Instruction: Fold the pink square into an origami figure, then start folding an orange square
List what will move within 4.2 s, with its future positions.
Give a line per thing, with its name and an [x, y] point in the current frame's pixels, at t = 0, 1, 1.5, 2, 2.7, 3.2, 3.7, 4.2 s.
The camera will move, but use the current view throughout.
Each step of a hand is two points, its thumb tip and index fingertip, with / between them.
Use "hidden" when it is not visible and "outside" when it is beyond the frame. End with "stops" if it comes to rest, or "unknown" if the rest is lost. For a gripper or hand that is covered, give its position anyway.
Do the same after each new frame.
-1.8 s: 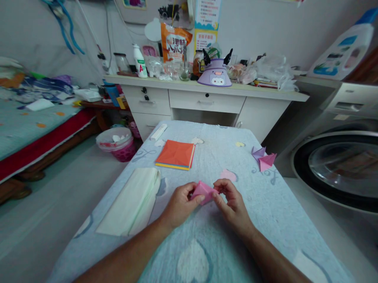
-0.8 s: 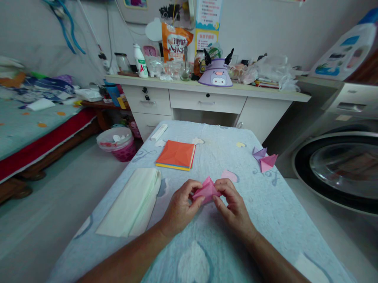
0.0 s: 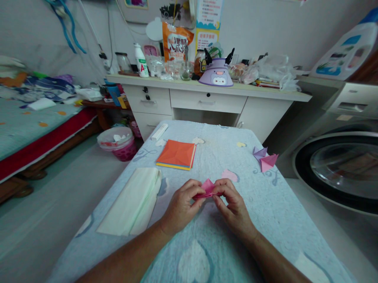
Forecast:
pink origami paper: [207, 189] [201, 182] [201, 182] [202, 183] [201, 183] [201, 184] [201, 186] [200, 183]
left hand: [203, 197]/[207, 197] [198, 190]/[201, 191] [199, 190]/[200, 192] [197, 194]/[205, 192] [198, 194]/[204, 188] [199, 192]/[204, 183] [201, 195]/[204, 194] [202, 192]/[203, 192]
right hand: [215, 196]/[212, 197] [219, 193]/[216, 187] [218, 195]/[213, 184] stops

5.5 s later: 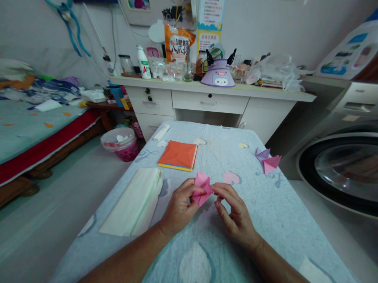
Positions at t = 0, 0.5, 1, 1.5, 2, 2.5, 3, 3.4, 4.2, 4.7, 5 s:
pink origami paper: [203, 189] [204, 192] [206, 193] [205, 191] [206, 196] [207, 197] [206, 194] [210, 200] [211, 208] [209, 196] [207, 197]
left hand: [200, 197]/[207, 195] [203, 198]/[205, 196] [207, 201]/[208, 201] [204, 200]/[206, 200] [203, 202]/[210, 201] [203, 201]/[209, 203] [208, 201]/[207, 197] [213, 207]/[202, 214] [212, 212]/[203, 217] [208, 198]/[204, 204] [208, 197]/[202, 204]
right hand: [218, 204]/[210, 190] [217, 204]/[209, 191] [216, 203]/[209, 198] [216, 201]/[214, 198] [215, 201]/[211, 202] [213, 201]/[213, 204] [214, 201]/[212, 205] [213, 203]/[214, 211] [218, 197]/[221, 207] [223, 191]/[223, 200] [216, 195]/[219, 204]

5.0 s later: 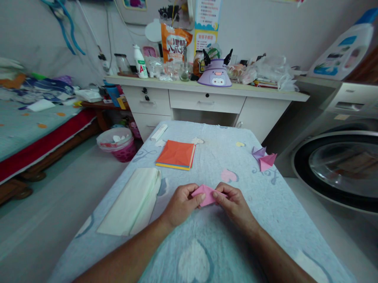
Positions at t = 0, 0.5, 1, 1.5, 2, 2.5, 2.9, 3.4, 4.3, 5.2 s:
pink origami paper: [205, 195] [201, 188] [200, 188] [206, 199] [206, 200] [205, 199] [207, 200] [206, 202] [206, 199] [204, 198]
left hand: [206, 195]/[200, 202] [198, 184]/[196, 191] [194, 181]/[191, 180] [202, 192]/[201, 188] [201, 191]/[203, 190] [200, 188]/[207, 188] [205, 196]/[208, 190] [201, 200]/[207, 195] [200, 195]/[199, 196] [201, 195]/[205, 194]
right hand: [213, 193]/[216, 201] [216, 191]/[219, 201] [218, 191]/[219, 198] [215, 195]/[209, 189] [213, 196]/[208, 193] [213, 197]/[209, 194] [212, 198]/[209, 194] [213, 198]/[208, 197] [211, 192]/[208, 194] [207, 192]/[210, 190]

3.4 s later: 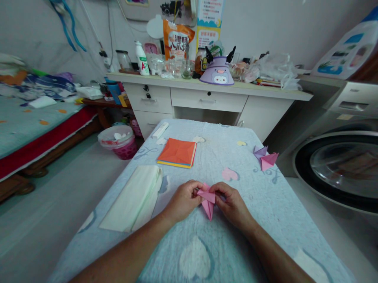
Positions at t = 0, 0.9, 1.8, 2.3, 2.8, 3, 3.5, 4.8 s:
pink origami paper: [207, 200] [206, 197] [205, 196] [205, 196] [205, 196] [205, 195] [205, 197] [204, 191]
left hand: [202, 198]/[207, 193] [201, 193]/[200, 194] [202, 193]/[206, 192] [201, 199]/[201, 201] [199, 199]/[199, 203] [199, 198]/[199, 202] [200, 196]/[201, 199] [204, 185]/[205, 184]
right hand: [214, 196]/[209, 195] [212, 190]/[209, 192] [208, 191]/[211, 188] [211, 191]/[212, 185] [212, 190]/[215, 190] [210, 193]/[214, 190] [211, 193]/[212, 194] [212, 190]/[211, 185]

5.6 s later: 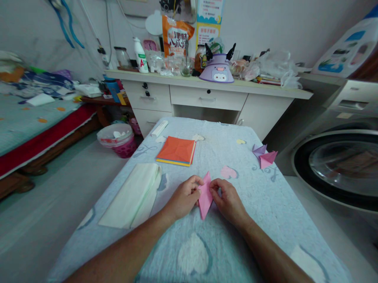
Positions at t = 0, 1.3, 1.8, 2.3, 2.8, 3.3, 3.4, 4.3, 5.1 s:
left hand: [201, 191]/[204, 186] [196, 197]/[204, 194] [199, 190]/[198, 194] [198, 190]/[201, 191] [200, 189]/[201, 191] [197, 189]/[199, 187] [196, 189]/[198, 186] [197, 191]/[198, 188] [199, 184]/[197, 179]
right hand: [212, 190]/[210, 190] [212, 199]/[206, 193] [209, 190]/[209, 193] [209, 191]/[208, 186] [207, 190]/[207, 183] [213, 192]/[213, 185] [213, 192]/[212, 187] [210, 193]/[211, 192] [212, 190]/[212, 189]

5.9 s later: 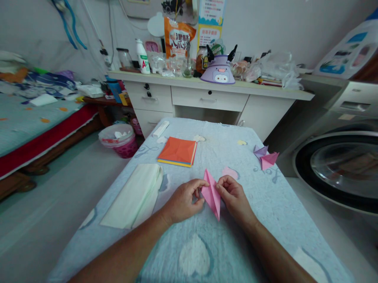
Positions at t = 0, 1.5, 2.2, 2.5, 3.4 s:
pink origami paper: [211, 194] [208, 187] [209, 186] [209, 187] [213, 188]
left hand: [200, 201]/[209, 188] [207, 193]/[204, 192] [206, 191]/[203, 192] [207, 191]/[204, 192] [208, 189]/[210, 192]

